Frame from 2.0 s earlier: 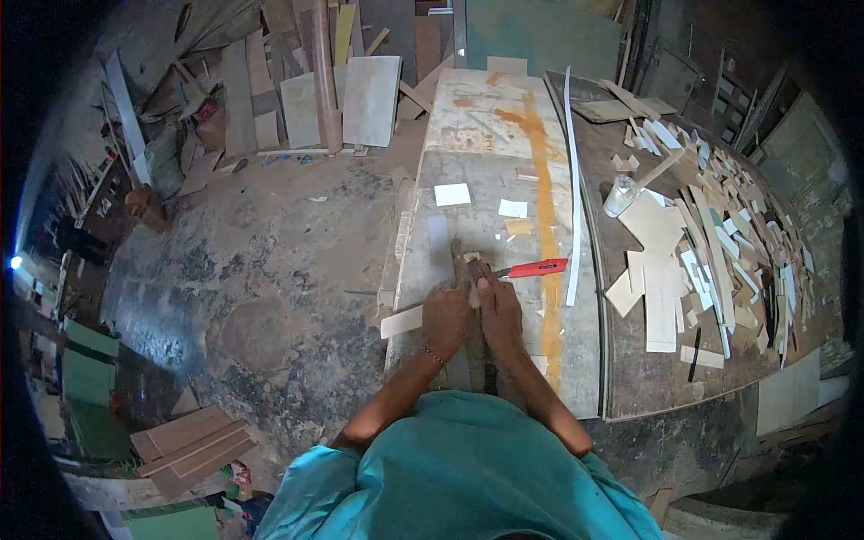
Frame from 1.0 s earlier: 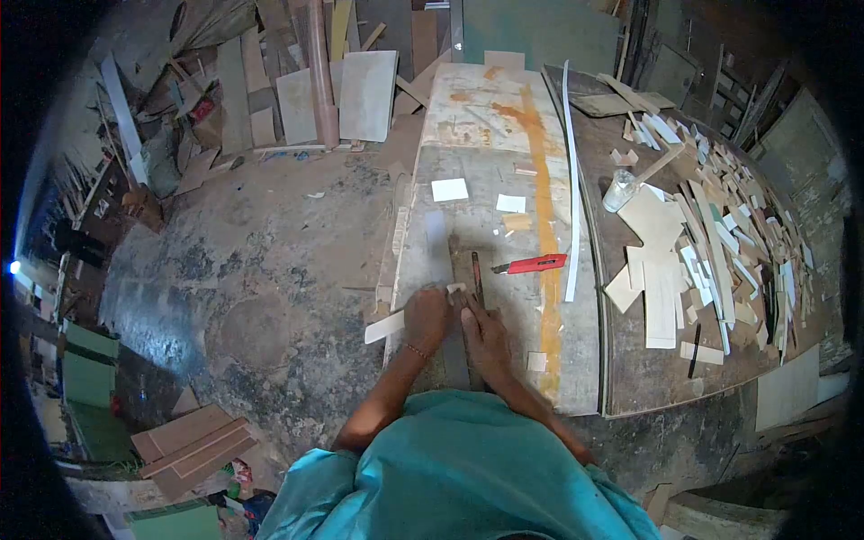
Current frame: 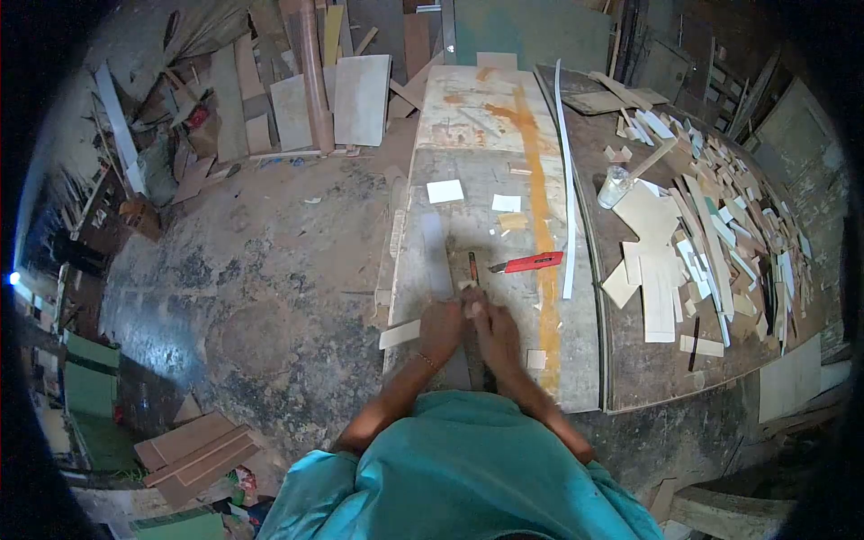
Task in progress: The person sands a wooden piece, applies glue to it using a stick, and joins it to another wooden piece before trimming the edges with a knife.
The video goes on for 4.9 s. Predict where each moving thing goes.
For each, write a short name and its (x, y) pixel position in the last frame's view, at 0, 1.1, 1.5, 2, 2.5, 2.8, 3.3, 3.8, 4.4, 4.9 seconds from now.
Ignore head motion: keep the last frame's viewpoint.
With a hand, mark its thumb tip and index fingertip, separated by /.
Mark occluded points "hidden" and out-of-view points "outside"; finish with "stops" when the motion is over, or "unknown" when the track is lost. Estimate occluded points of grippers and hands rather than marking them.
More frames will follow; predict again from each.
narrow plywood strip: (423, 327) (444, 393) (442, 397) (381, 347) (378, 327) (398, 333) (401, 327) (404, 317) (413, 324) (413, 327)
sanding block with reddish sandpaper: (471, 305) (492, 367) (487, 361) (426, 332) (421, 342) (454, 334) (449, 336) (451, 334) (471, 318) (471, 317)
left hand: (462, 313)/(455, 319) (482, 381)/(475, 380) (479, 379)/(472, 380) (420, 341)/(413, 344) (419, 327)/(420, 326) (436, 335)/(438, 333) (440, 326)/(442, 324) (446, 312)/(444, 314) (452, 322)/(450, 321) (450, 328)/(451, 327)
right hand: (478, 308)/(478, 292) (494, 365)/(490, 349) (490, 362)/(487, 346) (426, 338)/(431, 317) (420, 349)/(432, 333) (452, 335)/(457, 317) (451, 343)/(458, 325) (451, 336)/(463, 321) (470, 315)/(473, 306) (470, 315)/(471, 309)

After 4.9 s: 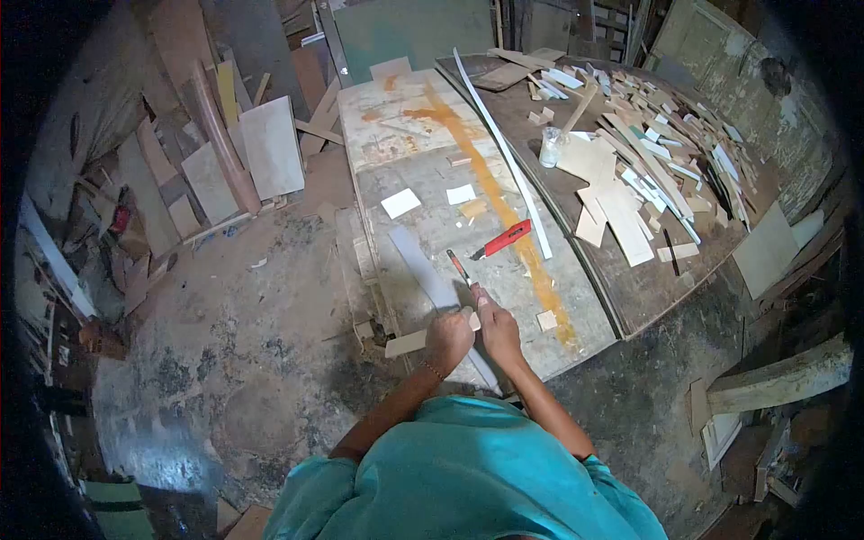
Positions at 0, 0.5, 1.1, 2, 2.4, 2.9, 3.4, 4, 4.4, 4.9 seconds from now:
narrow plywood strip: (431, 336) (430, 334) (417, 334) (419, 331) (418, 332) (420, 331) (429, 333) (441, 313) (459, 305) (468, 323)
sanding block with reddish sandpaper: (483, 304) (482, 300) (468, 315) (470, 313) (468, 312) (472, 305) (480, 300) (487, 284) (497, 289) (501, 281)
left hand: (466, 323)/(465, 322) (466, 320)/(465, 318) (454, 315)/(453, 317) (456, 316)/(454, 319) (453, 315)/(451, 318) (457, 315)/(454, 318) (466, 316)/(464, 315) (476, 302)/(464, 282) (474, 284)/(461, 266) (480, 282)/(483, 281)
right hand: (483, 302)/(479, 297) (483, 302)/(476, 294) (471, 316)/(472, 303) (472, 313)/(474, 306) (473, 313)/(466, 304) (474, 303)/(470, 298) (482, 296)/(477, 305) (498, 271)/(479, 292) (481, 302)/(484, 287) (483, 294)/(489, 279)

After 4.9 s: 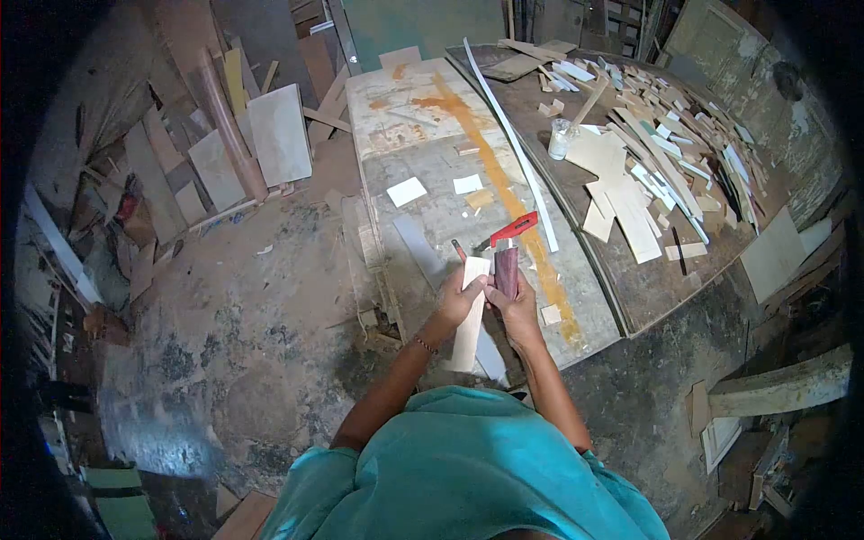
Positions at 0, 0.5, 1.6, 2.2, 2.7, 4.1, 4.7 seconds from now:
narrow plywood strip: (470, 315) (464, 288) (456, 298) (424, 315) (421, 323) (436, 333) (435, 338)
sanding block with reddish sandpaper: (505, 273) (510, 274) (503, 276) (466, 294) (465, 299) (484, 295) (483, 306)
left hand: (484, 274)/(486, 273) (481, 277)/(478, 262) (479, 285)/(474, 278) (455, 290)/(453, 288) (460, 297)/(458, 294) (471, 311)/(468, 311) (481, 312)/(474, 317)
right hand: (487, 286)/(492, 271) (520, 264)/(503, 263) (507, 268)/(495, 261) (468, 294)/(466, 279) (468, 298)/(470, 285) (484, 290)/(478, 290) (487, 309)/(492, 298)

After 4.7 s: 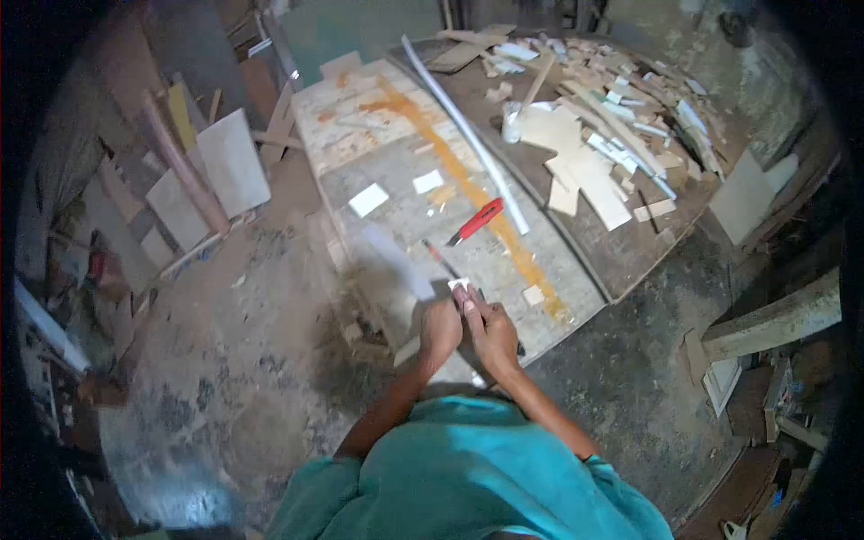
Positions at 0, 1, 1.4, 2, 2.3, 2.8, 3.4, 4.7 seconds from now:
narrow plywood strip: (424, 340) (472, 282) (542, 252) (574, 230) (559, 225) (548, 220) (542, 209) (537, 204)
sanding block with reddish sandpaper: (466, 301) (511, 272) (540, 271) stops
wide plywood panel with pencil line: (601, 192) (601, 192) (601, 192) (596, 180) (596, 189) (566, 202) (559, 214) (551, 216)
left hand: (464, 306)/(459, 312) (497, 269)/(486, 280) (557, 211)/(556, 226) (550, 184)/(574, 192) (529, 181)/(556, 182) (523, 178)/(541, 170) (529, 179)/(528, 164) (534, 188)/(532, 162)
right hand: (471, 304)/(473, 291) (517, 271)/(523, 261) (573, 238)/(573, 232) (596, 219)/(618, 197) (598, 221)/(619, 196) (573, 249)/(607, 199) (572, 244)/(594, 199) (562, 245)/(585, 197)

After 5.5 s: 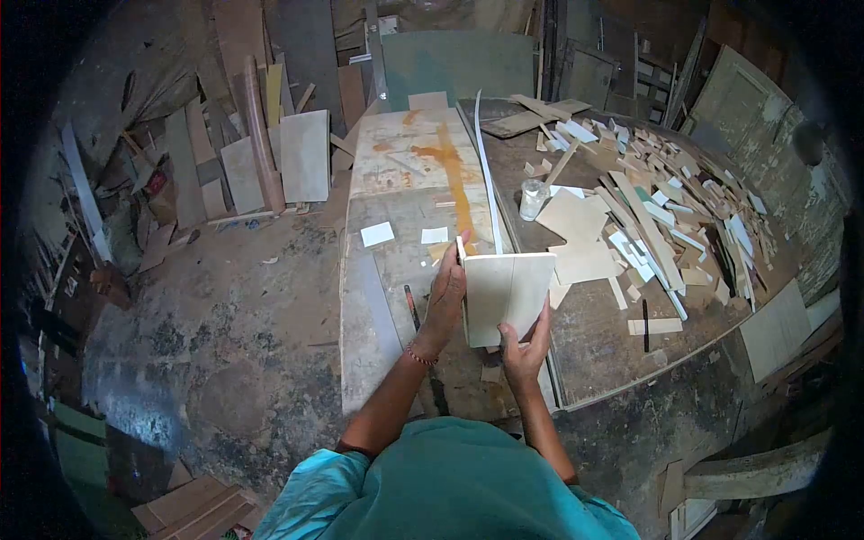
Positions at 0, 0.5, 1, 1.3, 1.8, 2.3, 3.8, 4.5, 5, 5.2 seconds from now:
narrow plywood strip: (463, 283) (472, 288) (476, 277) (481, 272) (479, 270) (480, 276) (481, 228) (596, 301) stops
wide plywood panel with pencil line: (508, 297) (512, 293) (517, 290) (523, 286) (519, 286) (520, 285) (521, 241) (611, 322) stops
left hand: (457, 265)/(461, 233) (476, 268)/(463, 234) (491, 273)/(463, 228) (497, 272)/(470, 228) (496, 268)/(469, 225) (494, 265)/(489, 232) (490, 204)/(487, 179) (602, 309)/(604, 277) stops
right hand: (505, 326)/(545, 294) (505, 323)/(543, 286) (509, 319)/(547, 285) (514, 315)/(554, 283) (511, 316)/(551, 283) (511, 316)/(554, 283) (525, 278)/(556, 250) (613, 335)/(622, 323) stops

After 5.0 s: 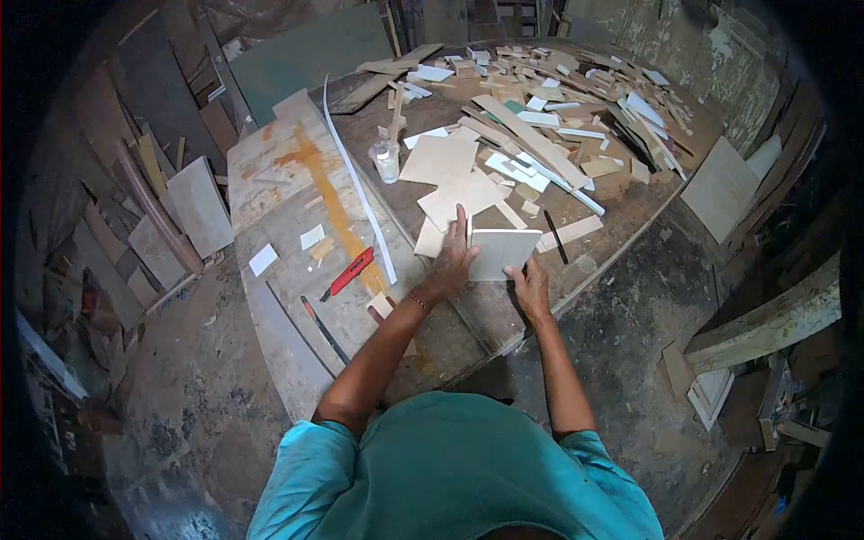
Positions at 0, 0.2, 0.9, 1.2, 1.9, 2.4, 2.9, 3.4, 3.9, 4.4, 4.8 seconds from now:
wide plywood panel with pencil line: (502, 254) (501, 251) (503, 250) (508, 248) (502, 248) (503, 250) (503, 252) (501, 253) (502, 254) (500, 247) (508, 226)
left hand: (479, 249)/(457, 203) (478, 247)/(464, 207) (481, 246)/(469, 211) (486, 248)/(474, 211) (479, 245)/(471, 210) (479, 249)/(471, 211) (478, 251)/(473, 210) (476, 248)/(476, 211) (478, 250)/(476, 210) (462, 230)/(460, 229) (460, 213)/(451, 220)
right hand: (511, 267)/(517, 247) (510, 265)/(515, 249) (511, 263)/(515, 248) (513, 265)/(516, 251) (511, 266)/(514, 249) (510, 268)/(514, 255) (511, 272)/(515, 257) (511, 271)/(514, 253) (510, 271)/(514, 256) (508, 265)/(515, 251) (516, 244)/(513, 234)

